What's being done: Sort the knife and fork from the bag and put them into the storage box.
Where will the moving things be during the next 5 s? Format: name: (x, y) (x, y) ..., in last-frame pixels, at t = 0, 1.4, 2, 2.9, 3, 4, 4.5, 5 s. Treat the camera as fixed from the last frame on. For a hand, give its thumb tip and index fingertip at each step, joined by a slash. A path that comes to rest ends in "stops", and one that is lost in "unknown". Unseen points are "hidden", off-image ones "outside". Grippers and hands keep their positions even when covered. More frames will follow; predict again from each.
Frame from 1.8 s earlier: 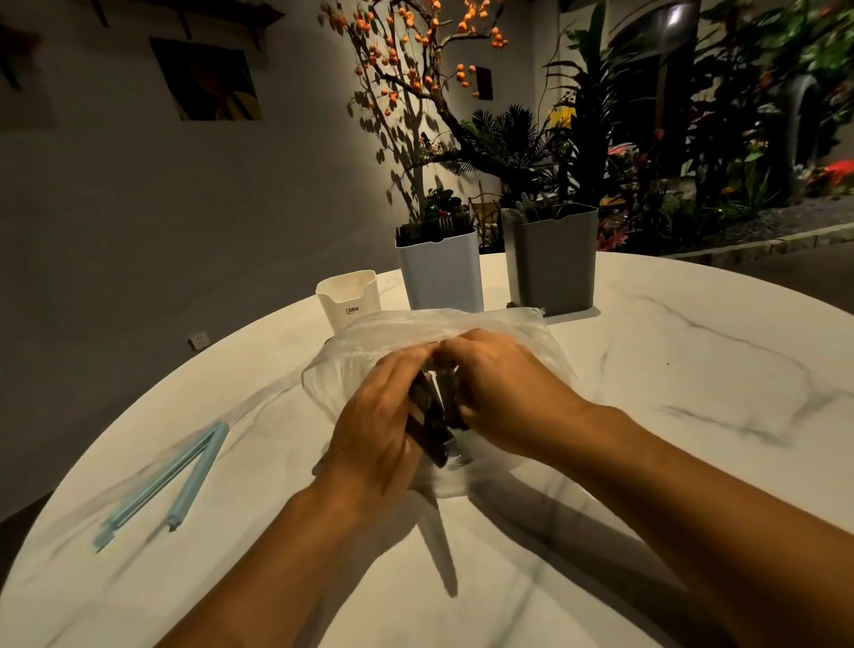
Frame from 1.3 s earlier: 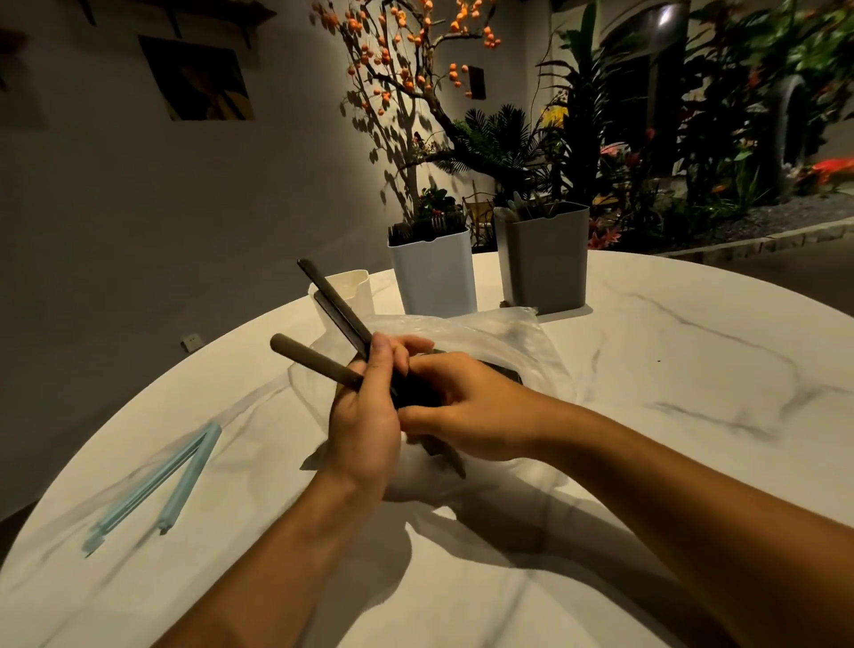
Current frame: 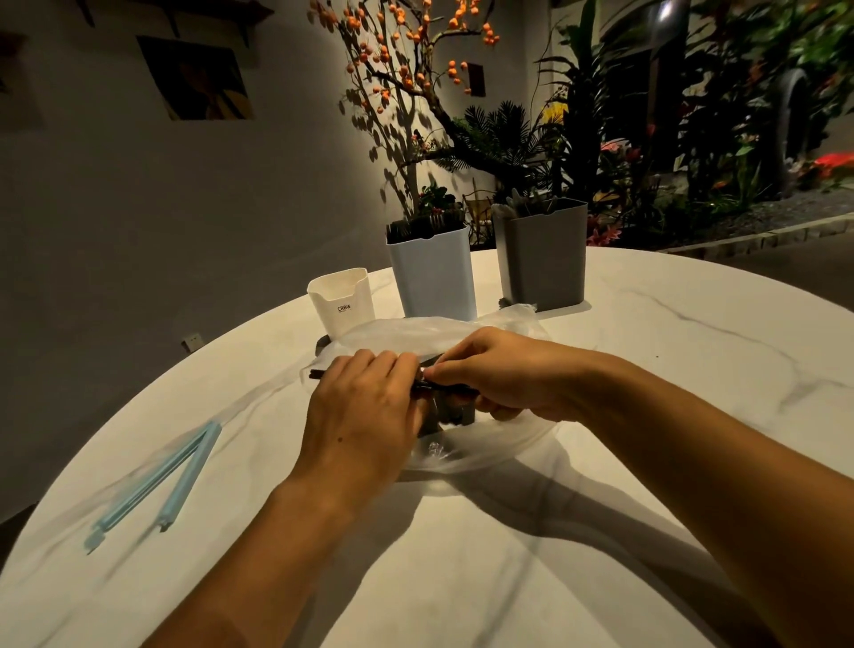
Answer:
dark plastic forks: (407, 382) (410, 414) (411, 313) (464, 210) (460, 204) (441, 235) (446, 153) hidden
dark plastic knife: (420, 378) (403, 380) (413, 283) (474, 204) (485, 179) hidden hidden hidden
left hand: (423, 401)/(408, 383) (414, 352)/(441, 379) (404, 242)/(458, 298) (467, 185)/(486, 202) (454, 175)/(474, 191) (435, 221)/(458, 245) (384, 241)/(388, 228) (369, 246)/(377, 226)
right hand: (420, 368)/(427, 397) (421, 325)/(410, 307) (405, 218)/(413, 213) (486, 143)/(484, 98) (504, 120)/(506, 85) (457, 188)/(452, 174) (463, 126)/(461, 86) (447, 189)/(438, 178)

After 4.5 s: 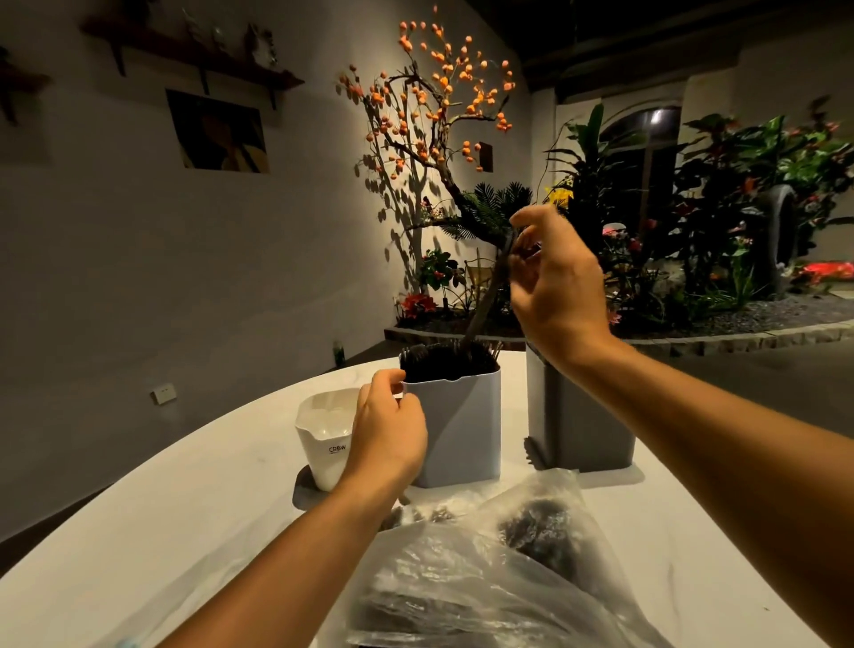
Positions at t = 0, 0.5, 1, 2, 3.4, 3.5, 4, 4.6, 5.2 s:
dark plastic knives: hidden hidden hidden hidden outside outside (381, 646) (426, 645) outside
left hand: (398, 384)/(405, 363) (380, 401)/(393, 373) (370, 503)/(394, 540) outside/(444, 589) outside outside (366, 615)/(389, 611) outside outside
right hand: (512, 265)/(516, 223) (486, 338)/(475, 319) (456, 572)/(441, 570) outside/(446, 647) outside outside outside/(466, 642) (538, 592)/(526, 582) (537, 603)/(524, 580)

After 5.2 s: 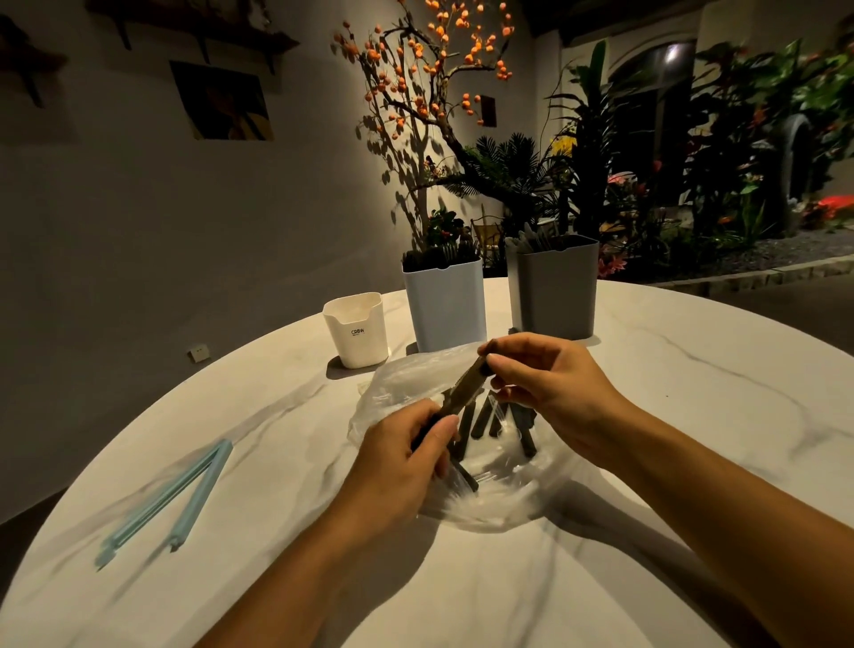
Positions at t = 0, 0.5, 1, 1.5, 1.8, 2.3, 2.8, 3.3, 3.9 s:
dark plastic knives: (438, 417) (440, 399) (424, 324) (464, 283) (489, 249) (585, 167) hidden hidden hidden
left hand: (455, 416)/(462, 424) (439, 391)/(459, 408) (423, 322)/(446, 341) (459, 273)/(480, 318) (488, 236)/(510, 279) (509, 267)/(508, 221) (502, 281)/(500, 238) (472, 260)/(483, 257) (489, 477)/(444, 379)
right hand: (490, 360)/(482, 347) (463, 339)/(462, 327) (452, 279)/(442, 264) (469, 220)/(467, 195) (497, 211)/(490, 161) (604, 134)/(621, 80) (558, 250)/(528, 218) (509, 258)/(504, 257) (508, 437)/(473, 409)

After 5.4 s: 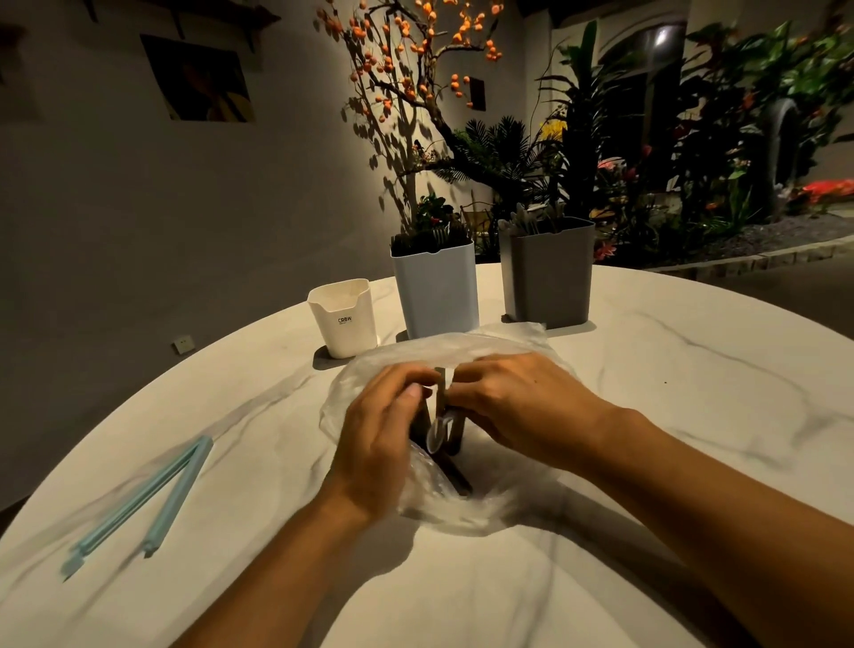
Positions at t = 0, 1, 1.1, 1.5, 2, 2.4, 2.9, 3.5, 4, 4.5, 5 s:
dark plastic knives: hidden (394, 454) (389, 459) (400, 427) (423, 421) (429, 371) (447, 392) (445, 381) (467, 268) (528, 186) (560, 170)
small clear plastic spoon: (439, 428) (412, 488) (399, 486) hidden hidden hidden hidden hidden (448, 230) (449, 167) (468, 222)
left hand: (412, 382)/(441, 377) (418, 398)/(462, 411) (417, 398)/(459, 407) (420, 398)/(412, 427) (446, 408)/(480, 441) (425, 365)/(445, 415) (474, 399)/(480, 380) (446, 357)/(478, 414) (466, 237)/(497, 287) (458, 174)/(495, 192) (453, 228)/(470, 247)
right hand: (457, 426)/(430, 402) (424, 474)/(390, 440) (419, 474)/(387, 438) (454, 361)/(451, 370) (486, 345)/(489, 299) (452, 391)/(444, 361) (457, 364)/(457, 372) (453, 308)/(460, 248) (481, 196)/(480, 141) (553, 116)/(567, 69) (564, 137)/(572, 98)

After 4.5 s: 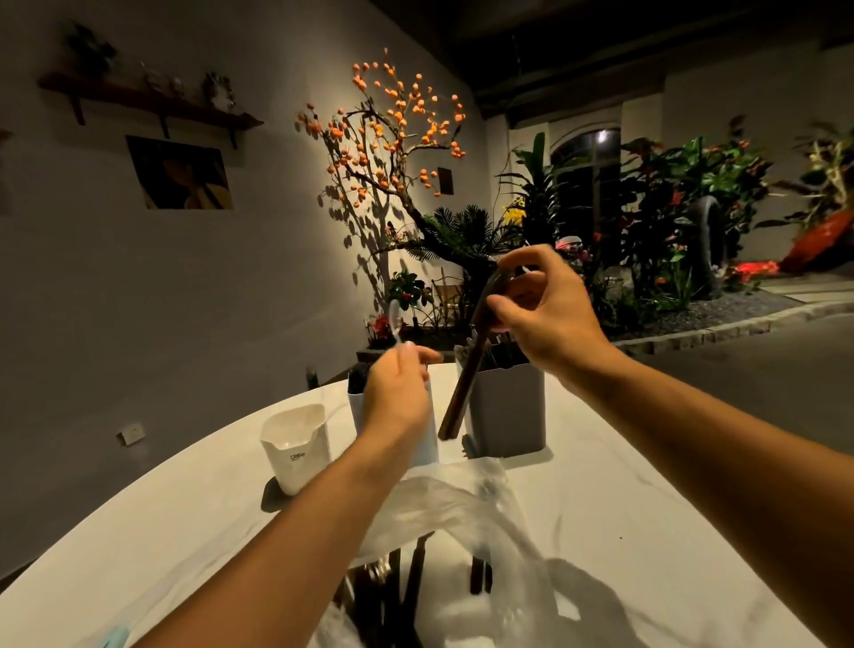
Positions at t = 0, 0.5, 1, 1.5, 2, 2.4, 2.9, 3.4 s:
dark plastic knives: (471, 358) (505, 321) hidden hidden hidden hidden hidden hidden
small clear plastic spoon: (398, 337) (420, 372) (375, 381) (302, 392) hidden hidden hidden hidden
left hand: (406, 343)/(441, 359) (406, 376)/(422, 399) (373, 397)/(388, 394) (286, 447)/(284, 407) (282, 471)/(270, 425) (282, 443)/(291, 417) (364, 545)/(380, 535) (357, 570)/(338, 537)
right hand: (490, 298)/(499, 263) (507, 291)/(512, 262) (376, 355)/(371, 348) (312, 369)/(309, 363) (310, 427)/(293, 416) (326, 422)/(312, 415) (385, 569)/(404, 582) (393, 590)/(416, 576)

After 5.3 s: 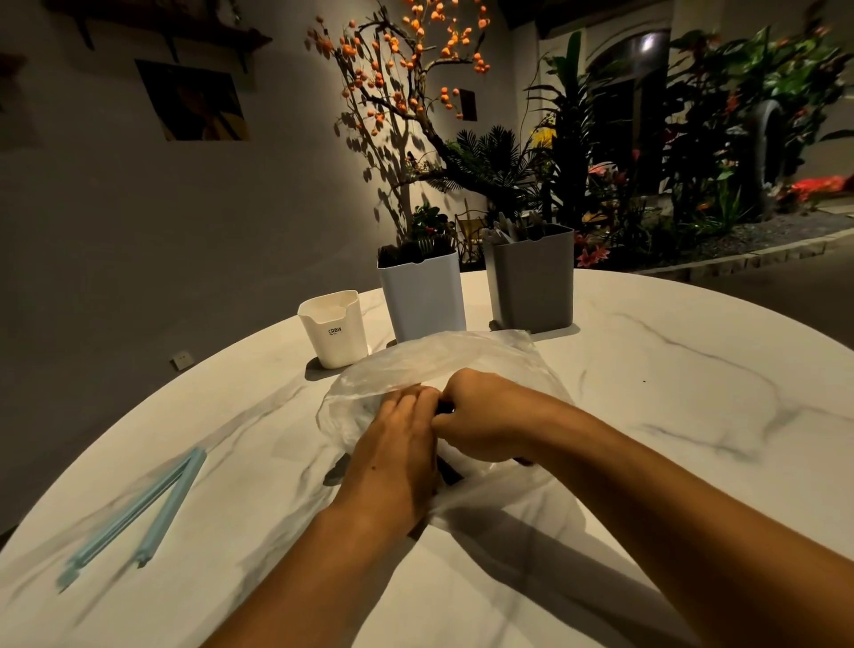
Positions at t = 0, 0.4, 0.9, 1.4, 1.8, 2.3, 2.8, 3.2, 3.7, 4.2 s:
bunch of dark knives and forks: hidden (446, 419) (423, 389) (420, 336) (428, 329) (353, 345) (373, 359) (382, 362) (415, 392) (425, 354)
left hand: (453, 442)/(430, 375) (450, 442)/(431, 389) (430, 406)/(417, 366) (382, 406)/(358, 403) (420, 341)/(457, 345) (347, 311)/(385, 322) (388, 344)/(420, 354) (388, 350)/(422, 357) (414, 380)/(438, 418) (359, 345)/(418, 372)
right hand: (431, 417)/(436, 413) (450, 396)/(448, 418) (438, 377)/(414, 366) (375, 355)/(377, 306) (408, 315)/(385, 324) (442, 310)/(406, 369) (465, 318)/(422, 370) (405, 322)/(388, 363) (430, 402)/(396, 344) (418, 374)/(412, 353)

